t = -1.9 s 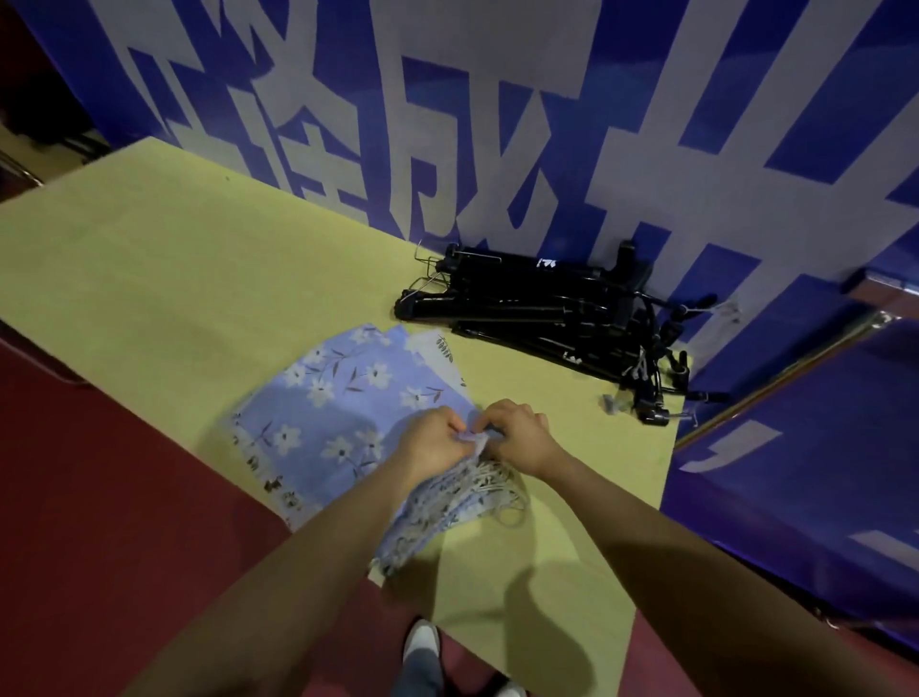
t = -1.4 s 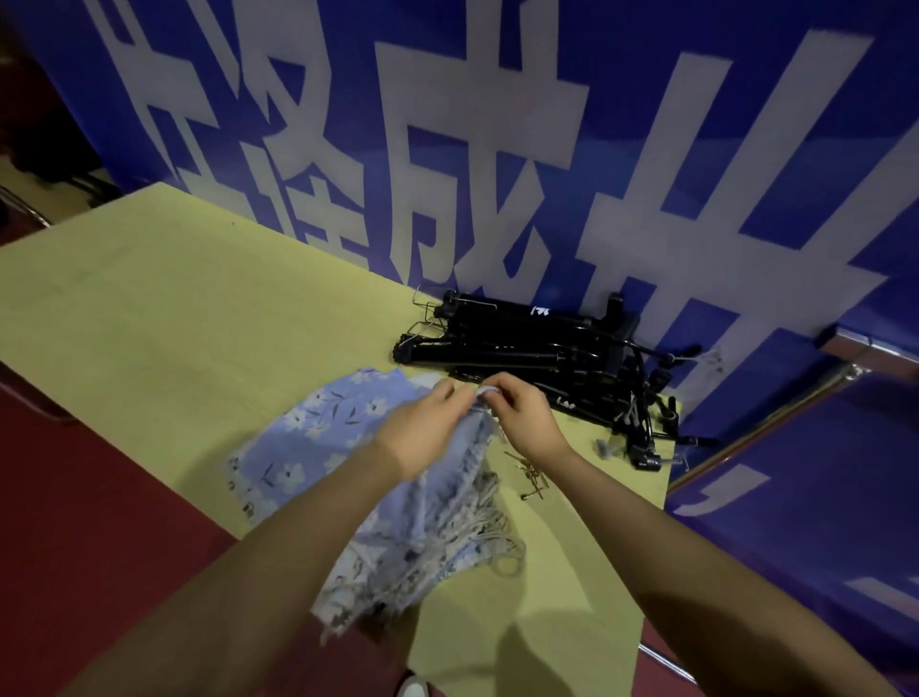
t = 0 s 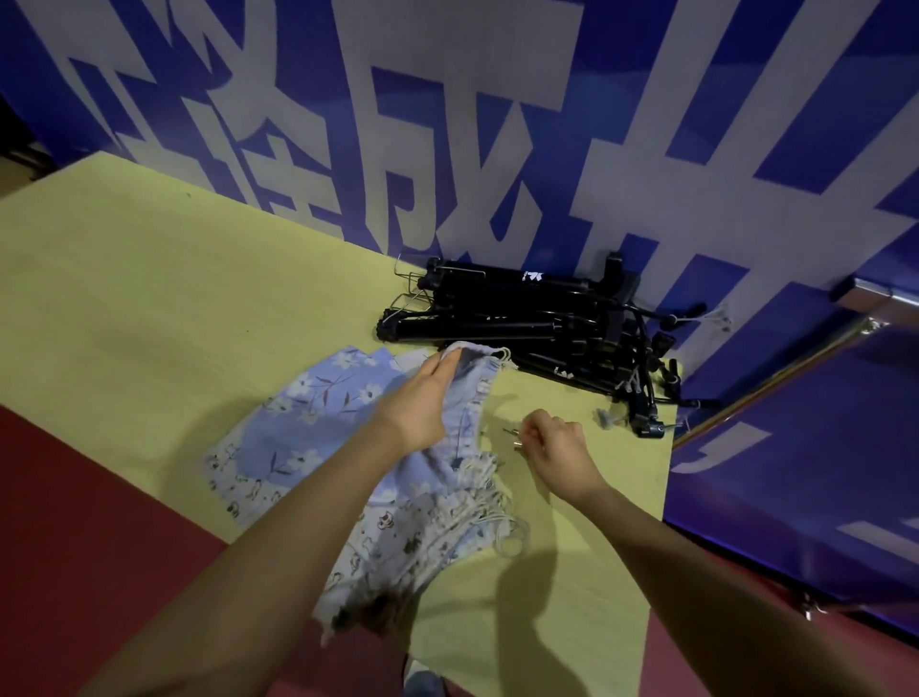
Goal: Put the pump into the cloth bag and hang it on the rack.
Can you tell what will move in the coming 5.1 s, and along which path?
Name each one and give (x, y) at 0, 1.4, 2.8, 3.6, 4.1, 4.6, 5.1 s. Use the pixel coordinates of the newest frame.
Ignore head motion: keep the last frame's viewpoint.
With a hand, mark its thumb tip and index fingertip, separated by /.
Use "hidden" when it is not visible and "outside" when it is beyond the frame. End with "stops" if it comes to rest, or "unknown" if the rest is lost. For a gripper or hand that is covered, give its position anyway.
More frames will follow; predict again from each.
blue floral drawstring bag: (352, 424) (403, 382) (402, 389) (338, 408) (419, 420) (421, 404) (447, 397)
black hand pump: (517, 299) (527, 300) (546, 270) (577, 351) (508, 292) (483, 215) (488, 238)
left hand: (427, 416)/(456, 341) (424, 312)/(415, 265) (433, 329)/(415, 253) (468, 384)/(472, 299) (471, 333)/(449, 306) (457, 302)/(439, 293) (467, 307)/(446, 268)
right hand: (523, 433)/(521, 437) (510, 307)/(519, 274) (529, 290)/(547, 247) (540, 384)/(523, 355) (518, 332)/(524, 309) (497, 302)/(491, 313) (485, 227)/(493, 215)

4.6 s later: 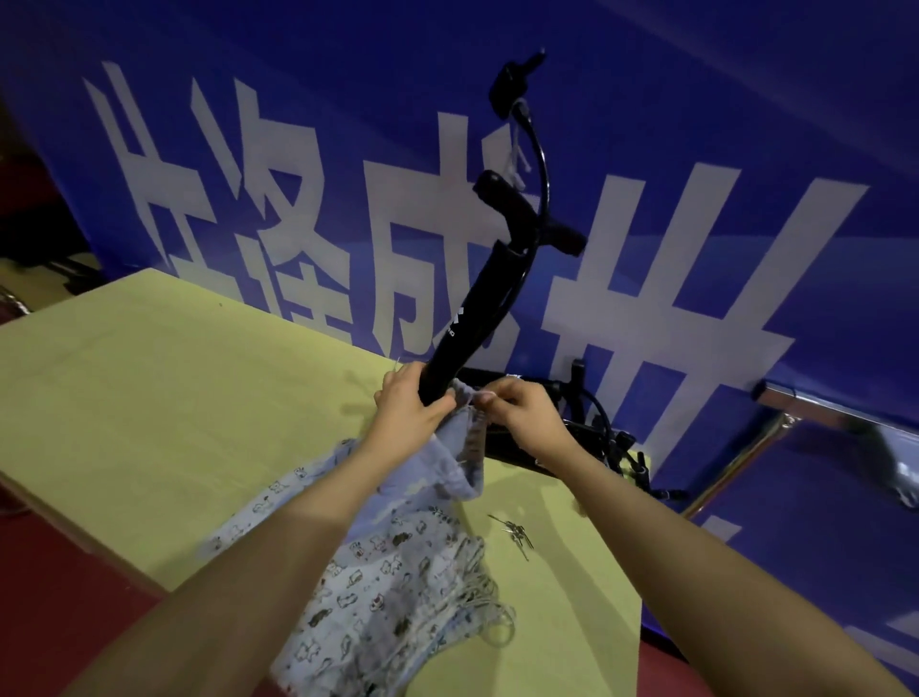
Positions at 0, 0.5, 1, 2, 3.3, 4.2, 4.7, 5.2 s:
blue floral drawstring bag: (419, 474) (445, 470) (418, 486) (419, 482) (414, 432) (423, 441) (564, 464) (810, 675)
black hand pump: (471, 328) (477, 345) (470, 382) (443, 383) (447, 349) (459, 380) (610, 383) (846, 578)
left hand: (450, 392)/(436, 384) (458, 397)/(442, 366) (399, 404)/(416, 365) (421, 365)/(413, 320) (450, 333)/(416, 312) (465, 322)/(440, 312) (661, 303)/(586, 300) outside/(809, 496)
right hand: (482, 392)/(477, 402) (472, 336)/(478, 328) (444, 377)/(466, 380) (509, 380)/(503, 366) (507, 186)/(511, 235) (496, 173)/(493, 231) (821, 85)/(787, 187) outside

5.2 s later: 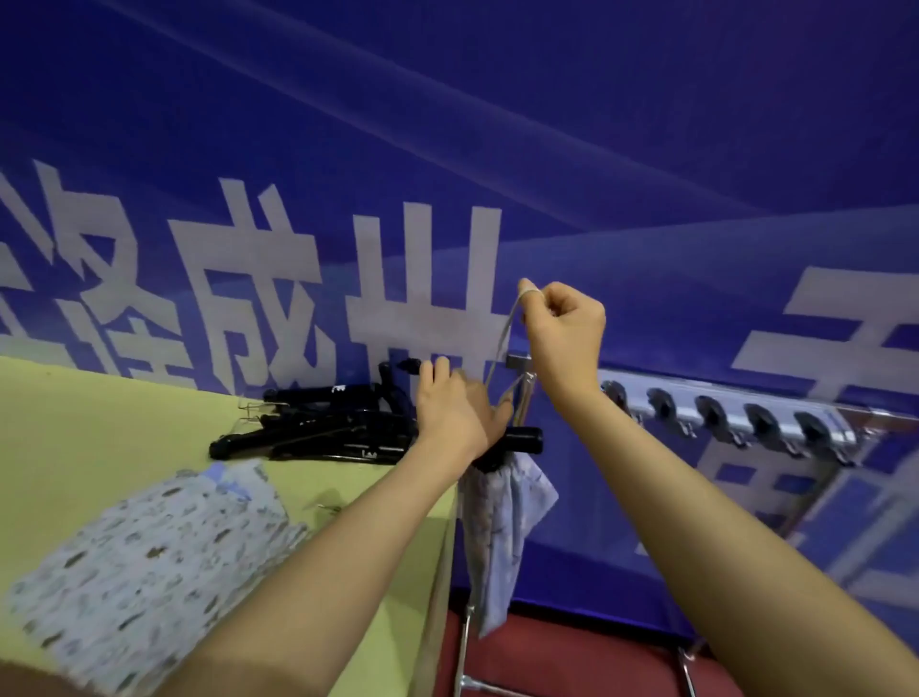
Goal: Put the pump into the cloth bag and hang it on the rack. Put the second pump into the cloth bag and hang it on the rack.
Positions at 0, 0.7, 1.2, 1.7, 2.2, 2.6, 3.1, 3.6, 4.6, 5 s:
blue floral drawstring bag: (500, 529) (571, 550) (557, 510) (540, 518) stops
black hand pump: (498, 450) (574, 509) (568, 485) (560, 488) stops
white cartoon-print drawstring bag: (151, 575) (151, 575) (151, 575) (151, 575) (151, 575) (151, 575) (137, 561) (140, 527) (178, 515) (178, 516)
left hand: (509, 389)/(464, 399) (571, 423)/(573, 437) (569, 418)/(575, 425) (554, 432)/(562, 436) (434, 447)/(443, 446) (282, 513)/(286, 507) (240, 560)/(245, 566) (245, 477)/(244, 503) (258, 479)/(276, 426) (271, 490)/(275, 424)
right hand: (526, 281)/(540, 329) (594, 413)/(597, 421) (600, 409)/(593, 415) (592, 416)/(591, 420) (475, 436)/(472, 442) (334, 486)/(326, 489) (253, 548)/(251, 545) (266, 474)/(257, 475) (345, 492)/(346, 491) (359, 508)/(360, 509)

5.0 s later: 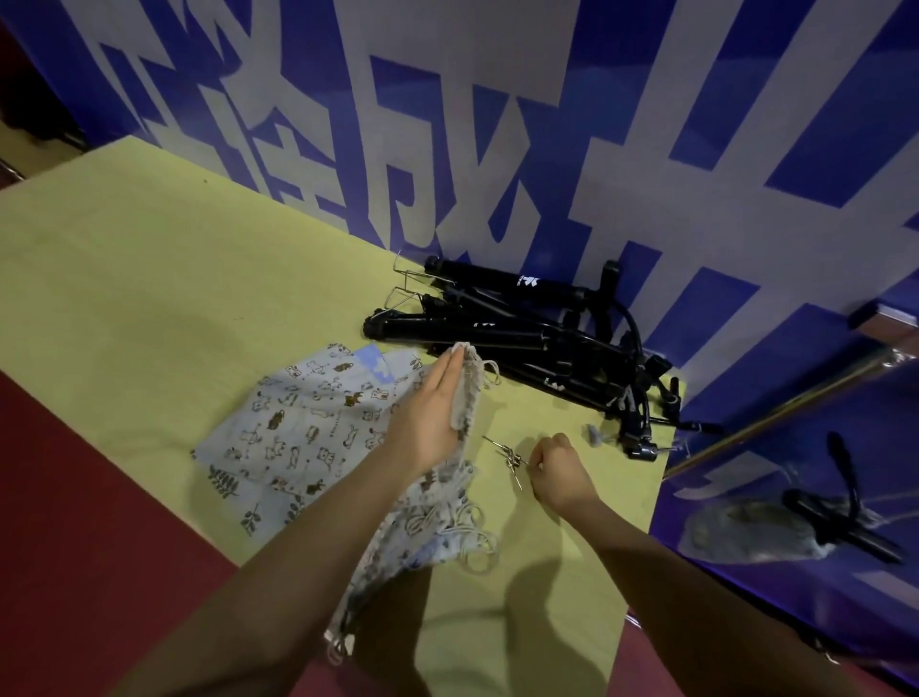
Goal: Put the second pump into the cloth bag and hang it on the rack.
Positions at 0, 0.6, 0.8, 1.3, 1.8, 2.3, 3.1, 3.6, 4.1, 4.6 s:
white cartoon-print drawstring bag: (337, 438) (369, 473) (378, 454) (385, 437) (390, 430) (389, 434) (387, 447) (379, 461) (351, 403) (422, 422)
black hand pump: (471, 333) (471, 333) (471, 333) (481, 337) (489, 322) (498, 296) (550, 389) (541, 409) (552, 341) (517, 243)
left hand: (441, 427)/(455, 340) (408, 389)/(438, 302) (400, 377)/(426, 296) (407, 351)/(410, 306) (414, 348)/(416, 299) (417, 360)/(421, 297) (441, 360)/(433, 278) (466, 403)/(501, 308) (517, 369)/(508, 320) (504, 308)/(477, 287)
right hand: (537, 460)/(535, 458) (435, 400)/(435, 390) (451, 361)/(455, 354) (487, 333)/(499, 305) (501, 334)/(502, 303) (517, 328)/(528, 272) (577, 433)/(597, 381) (586, 442)/(574, 404) (544, 360)/(536, 315) (495, 326)/(507, 303)

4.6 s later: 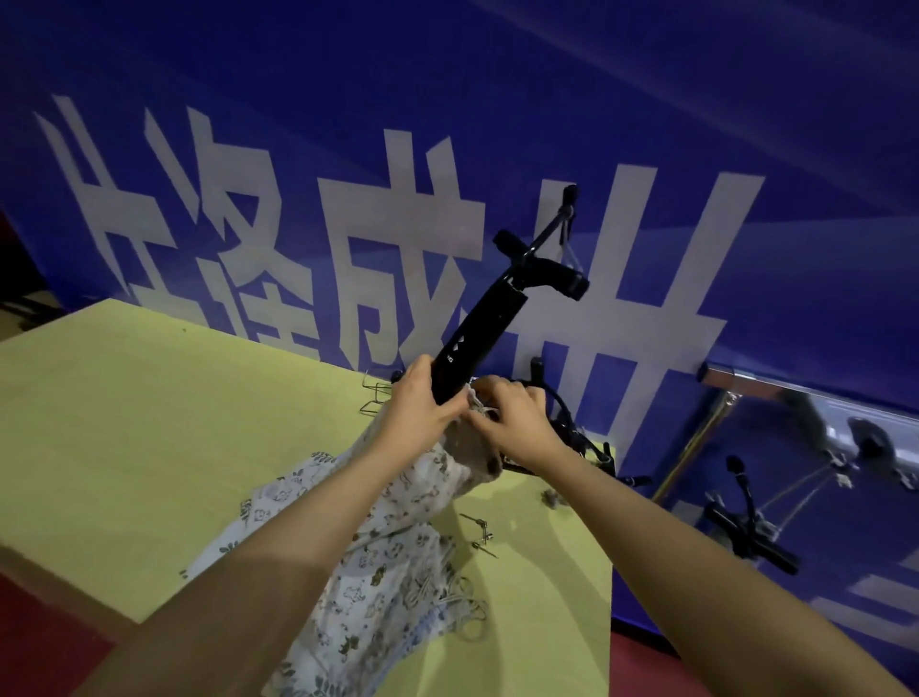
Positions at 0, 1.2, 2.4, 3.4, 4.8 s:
white cartoon-print drawstring bag: (416, 481) (426, 496) (407, 488) (406, 454) (539, 496)
black hand pump: (471, 342) (437, 384) (407, 404) (408, 363) (587, 390)
left hand: (468, 384)/(448, 374) (441, 426)/(411, 396) (442, 354)/(435, 358) (447, 335)/(418, 347) (642, 336)/(579, 325)
right hand: (463, 400)/(468, 385) (441, 365)/(452, 349) (449, 317)/(450, 339) (431, 236)/(438, 280) (745, 180)/(785, 240)

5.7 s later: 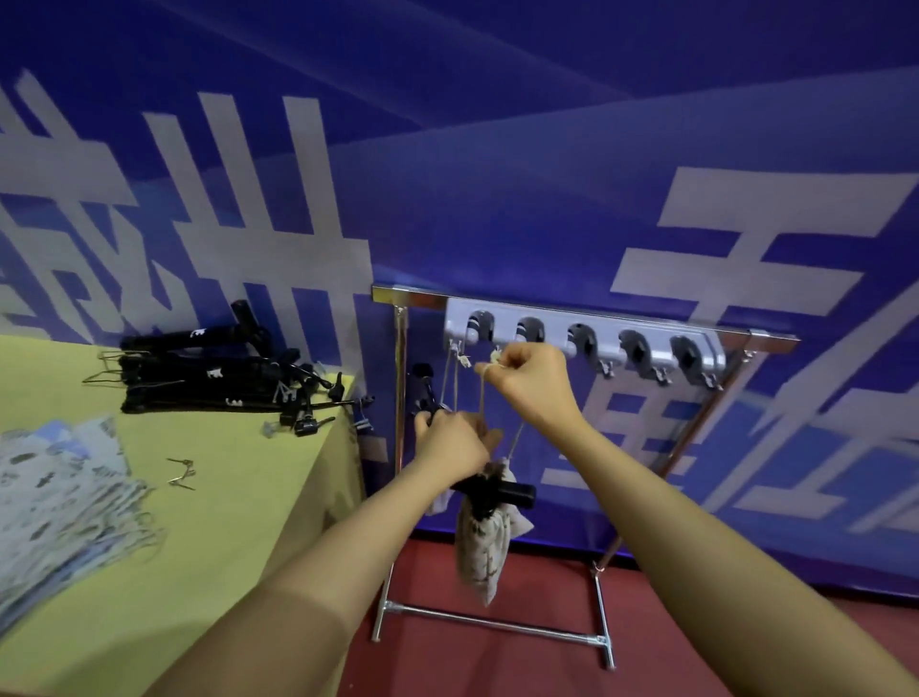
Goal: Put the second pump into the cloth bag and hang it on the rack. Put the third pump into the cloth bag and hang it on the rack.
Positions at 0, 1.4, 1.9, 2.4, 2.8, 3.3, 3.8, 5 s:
white cartoon-print drawstring bag: (482, 543) (471, 487) stops
black hand pump: (488, 494) (488, 445) stops
white patterned drawstring bag: (50, 510) (50, 510) (50, 510) (50, 510) outside outside outside outside
left hand: (498, 425)/(480, 443) (466, 378)/(467, 382) (316, 409)/(322, 417) (128, 483)/(138, 475) (83, 507)/(72, 505) (52, 473)/(81, 448) (54, 439)/(58, 376) (37, 445)/(67, 383)
right hand: (480, 366)/(516, 382) (495, 376)/(496, 387) (365, 400)/(361, 410) (175, 466)/(172, 474) (119, 488)/(113, 471) (110, 426)/(103, 432) (165, 439)/(162, 445) (50, 446)/(48, 447)

